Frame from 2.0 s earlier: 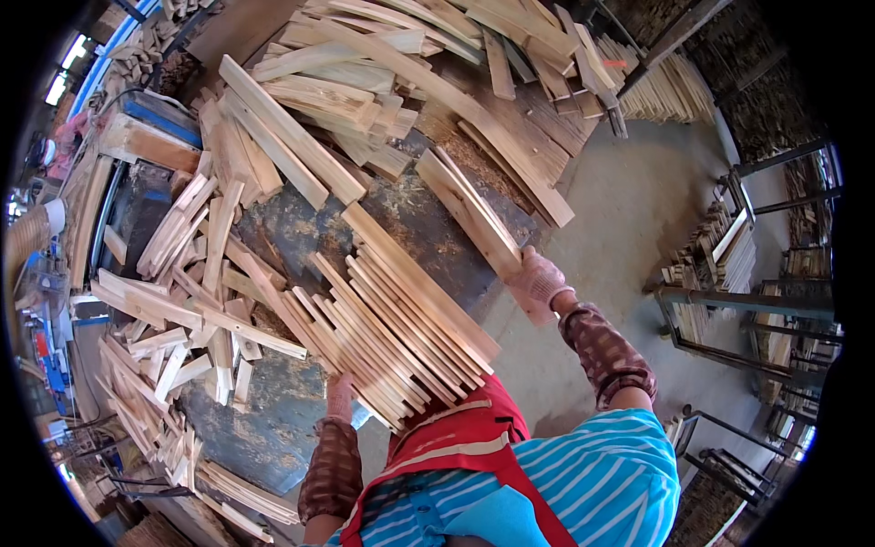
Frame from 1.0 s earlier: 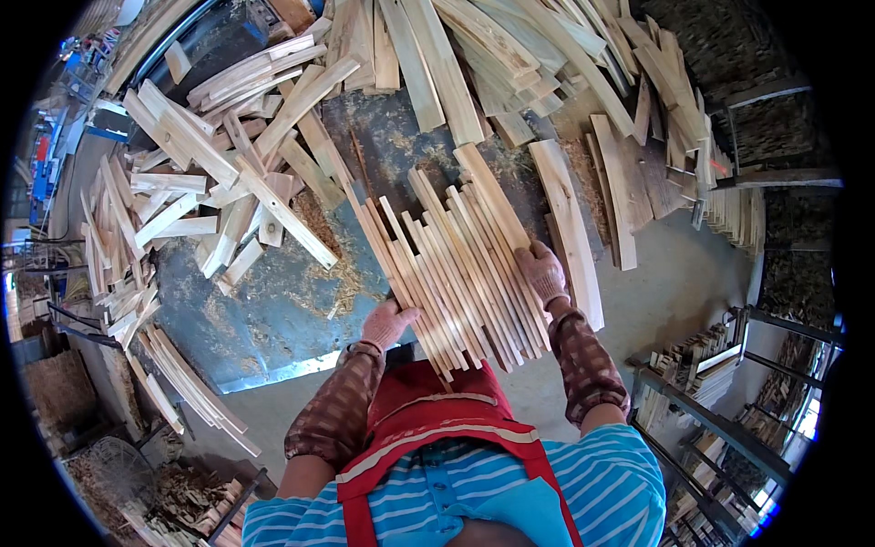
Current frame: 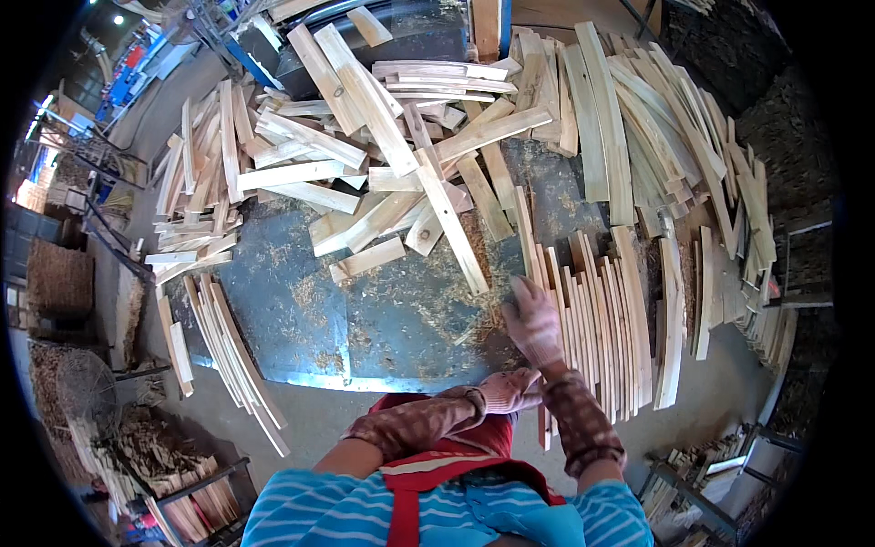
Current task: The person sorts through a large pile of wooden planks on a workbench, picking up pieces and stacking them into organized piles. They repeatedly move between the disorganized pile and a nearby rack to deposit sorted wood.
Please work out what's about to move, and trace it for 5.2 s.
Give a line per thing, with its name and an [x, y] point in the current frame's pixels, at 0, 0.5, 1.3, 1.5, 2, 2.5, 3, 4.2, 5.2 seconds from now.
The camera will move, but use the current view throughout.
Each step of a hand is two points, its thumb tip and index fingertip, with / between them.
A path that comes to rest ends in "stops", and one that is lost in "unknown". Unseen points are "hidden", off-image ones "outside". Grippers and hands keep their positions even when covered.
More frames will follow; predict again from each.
long pale plank with a small dark knot: [528, 267] [407, 230] [257, 270] [229, 267] [210, 266] [218, 255] [316, 253] [235, 346] [170, 507]
long tan plank: [448, 219] [448, 219] [448, 219] [323, 159] [328, 177] [325, 244] [437, 220] [297, 244] [308, 272]
left hand: [537, 398]/[531, 381] [416, 290]/[408, 262] [293, 309]/[306, 295] [259, 296]/[273, 282] [233, 272]/[242, 263] [246, 266]/[252, 257] [331, 265]/[313, 251] [304, 332]/[311, 327] [190, 479]/[190, 469]
right hand: [505, 307]/[517, 279] [400, 314]/[405, 300] [339, 183]/[351, 161] [324, 182]/[337, 174] [315, 186]/[329, 183] [314, 274]/[325, 246] [413, 302]/[443, 282] [309, 347]/[287, 330] [243, 403]/[243, 393]

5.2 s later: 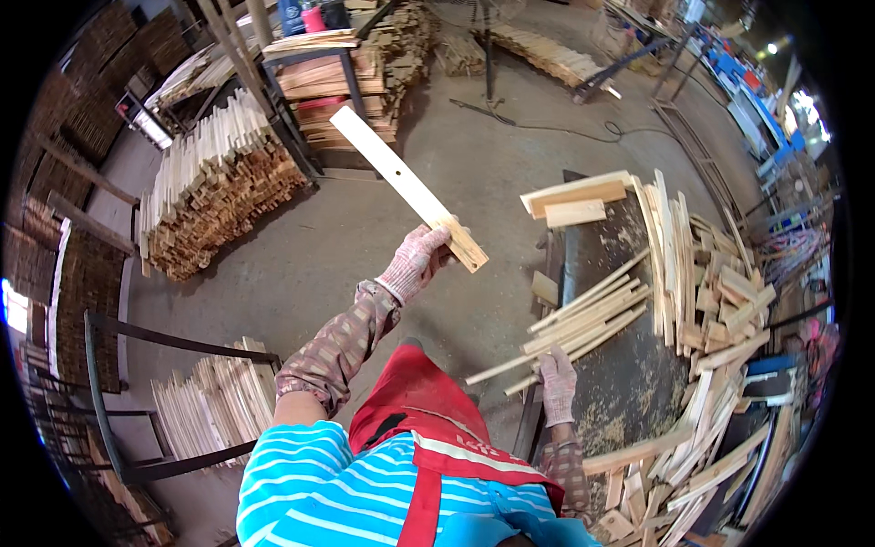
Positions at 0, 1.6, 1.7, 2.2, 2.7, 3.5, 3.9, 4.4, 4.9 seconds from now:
long pale plank with a small dark knot: [407, 189] [318, 27] [318, 27] hidden hidden hidden hidden hidden hidden
wide pinkish plank with a large knot: [718, 468] [718, 468] [718, 468] [718, 468] [718, 468] [718, 468] [725, 450] [710, 448] [710, 448]
narrow pale plank: [711, 485] [711, 485] [711, 485] [711, 485] [711, 485] [711, 485] [711, 485] [711, 485] [705, 455]
short narrow wooden slat: hidden hidden hidden hidden [664, 518] [664, 518] [668, 520] [689, 506] hidden
left hand: [446, 228]/[455, 222] [369, 96]/[373, 101] [375, 164]/[377, 170] [487, 302]/[483, 306] [582, 446]/[594, 431] [684, 474]/[694, 449] [689, 458]/[699, 437] [648, 474]/[665, 455] [667, 476]/[667, 464]
right hand: [544, 358]/[548, 347] [428, 306]/[424, 312] [424, 305]/[424, 310] [472, 424]/[483, 422] [533, 465]/[539, 460] [636, 521]/[637, 521] [654, 509]/[661, 518] [664, 511]/[681, 511] [661, 475]/[672, 471]

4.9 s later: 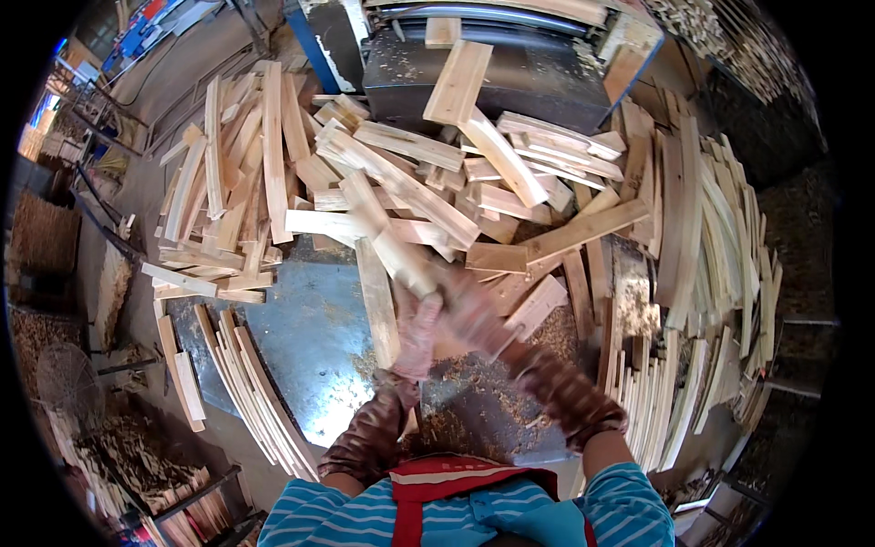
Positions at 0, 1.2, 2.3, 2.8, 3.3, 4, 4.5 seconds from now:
long tan plank: [381, 317] [381, 317] [381, 317] [381, 317] [381, 317] [381, 317] [381, 370]
wide pinkish plank with a large knot: [403, 189] [403, 189] [393, 385] [386, 352] [386, 366] [379, 395] [371, 387]
narrow pale plank: [390, 235] [459, 290] [476, 381] [565, 412] [569, 411] [576, 442] [576, 442]
left hand: [434, 291]/[422, 274] [409, 327]/[374, 301] [389, 392]/[393, 382] [391, 368]/[383, 354] [390, 380]/[383, 366] [387, 398]/[390, 383] [382, 402]/[377, 389]
right hand: [432, 297]/[435, 265] [496, 349]/[484, 342] [475, 420]/[500, 394] [538, 458]/[570, 440] [543, 459]/[555, 452] [541, 432]/[541, 425] [396, 438]/[400, 424]

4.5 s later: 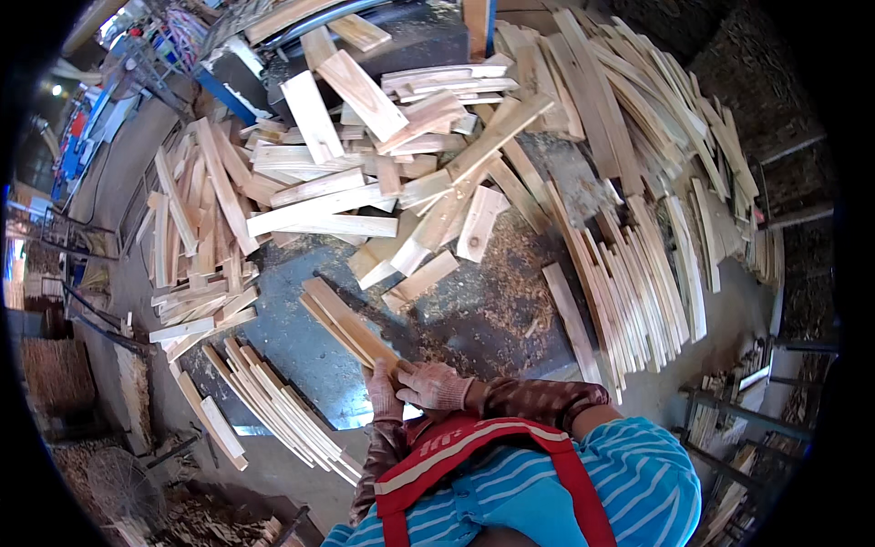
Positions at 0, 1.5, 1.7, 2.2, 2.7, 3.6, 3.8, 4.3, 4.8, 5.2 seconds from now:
wide pinkish plank with a large knot: [353, 335] [308, 299] stops
bundle of short pale boards: [312, 118] [328, 102] [341, 111] [330, 132] [290, 105] [331, 190] [342, 218] [338, 219] [354, 245] [349, 263]
short wide pinkish board: [362, 94] [391, 135] [399, 122] [397, 125] [412, 104] [412, 104] [412, 104] [412, 104] [435, 113] [366, 106]
wide planed board: hidden outside outside outside outside outside [336, 54] [392, 130] stops
left hand: [383, 362]/[376, 353] [343, 120]/[316, 121] [359, 119]/[357, 123] [321, 133]/[328, 126] [280, 97]/[289, 95] [347, 218]/[357, 212] [347, 227]/[354, 222] [345, 243]/[352, 234] [347, 253]/[355, 251] [342, 271]/[340, 264]
right hand: [402, 386]/[402, 374] [414, 188]/[424, 147] [401, 185]/[426, 144] [433, 179]/[438, 137] [438, 96]/[425, 68] [353, 227]/[352, 179] [343, 122]/[348, 79] [374, 263]/[367, 226] [452, 153]/[451, 129] [393, 160]/[392, 150]

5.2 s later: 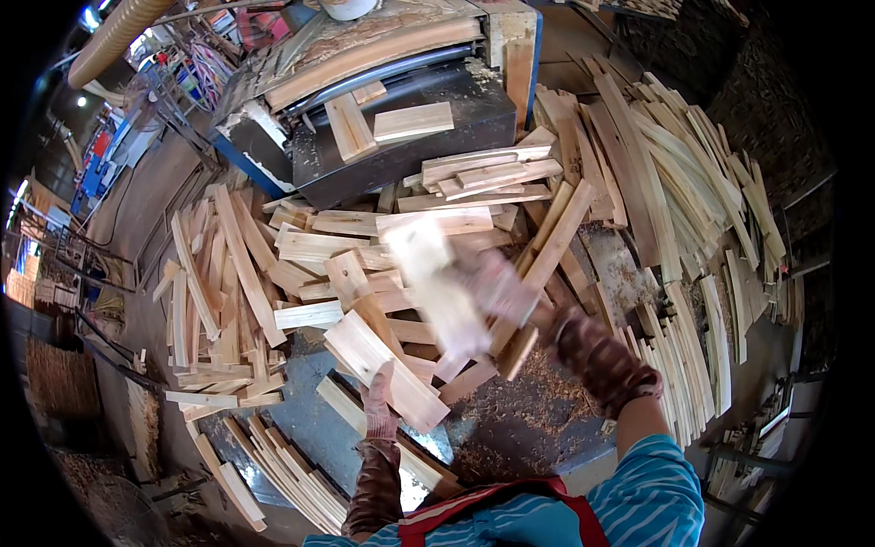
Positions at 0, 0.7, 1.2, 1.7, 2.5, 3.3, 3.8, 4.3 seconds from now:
bundle of short pale boards: [387, 369] [392, 379] [394, 369] [393, 368] [359, 317] [411, 353] [408, 354] [417, 339]
short pale wooden block: [413, 122] [412, 132] [386, 96] [390, 99] hidden hidden hidden hidden
pair of short planed boards: [350, 126] [350, 126] [350, 126] [340, 140] [314, 148] [428, 343] hidden hidden
smooth planed board: hidden hidden hidden hidden [405, 124] [405, 124] [406, 124] [485, 320]
left hand: [379, 376]/[375, 361] [380, 385]/[379, 369] [383, 379]/[370, 363] [385, 376]/[367, 358] [353, 317]/[331, 314] [421, 359]/[358, 357] [413, 364]/[358, 363] [412, 366]/[372, 351]
right hand: [442, 277]/[438, 260] [431, 136]/[422, 115] [371, 126]/[406, 101] [375, 166]/[398, 134] [358, 198]/[364, 144] [451, 387]/[466, 354] [413, 168]/[433, 131] [475, 386]/[497, 360]

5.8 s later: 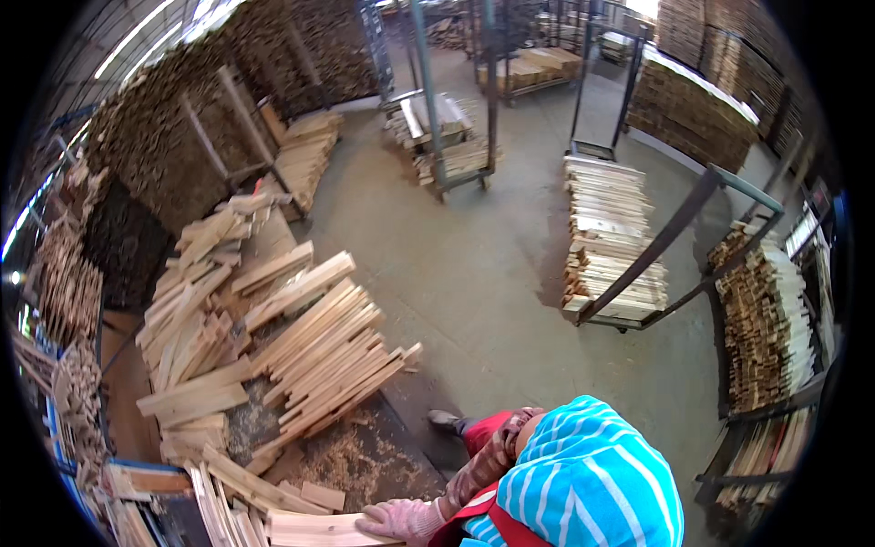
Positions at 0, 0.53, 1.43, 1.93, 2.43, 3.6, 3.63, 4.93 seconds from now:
bundle of short pale boards: [321, 529] [351, 341] [568, 149] [610, 180] [600, 218] [604, 221] [603, 221] [601, 233]
wide knotted board: [611, 249] [611, 249] [611, 249] [611, 249] [611, 249] [616, 257] [615, 257] [600, 265]
left hand: [342, 478]/[331, 476] [392, 344]/[377, 341] [556, 147]/[555, 155] [600, 176]/[596, 182] [601, 210]/[601, 211] [605, 211]/[605, 210] [604, 211]/[605, 210] [605, 226]/[607, 222]
right hand: [380, 542]/[361, 522] [447, 375]/[436, 331] [548, 169]/[581, 172] [586, 176]/[611, 193] [589, 215]/[592, 232] [596, 224]/[595, 232] [596, 224]/[595, 233] [564, 235]/[562, 235]

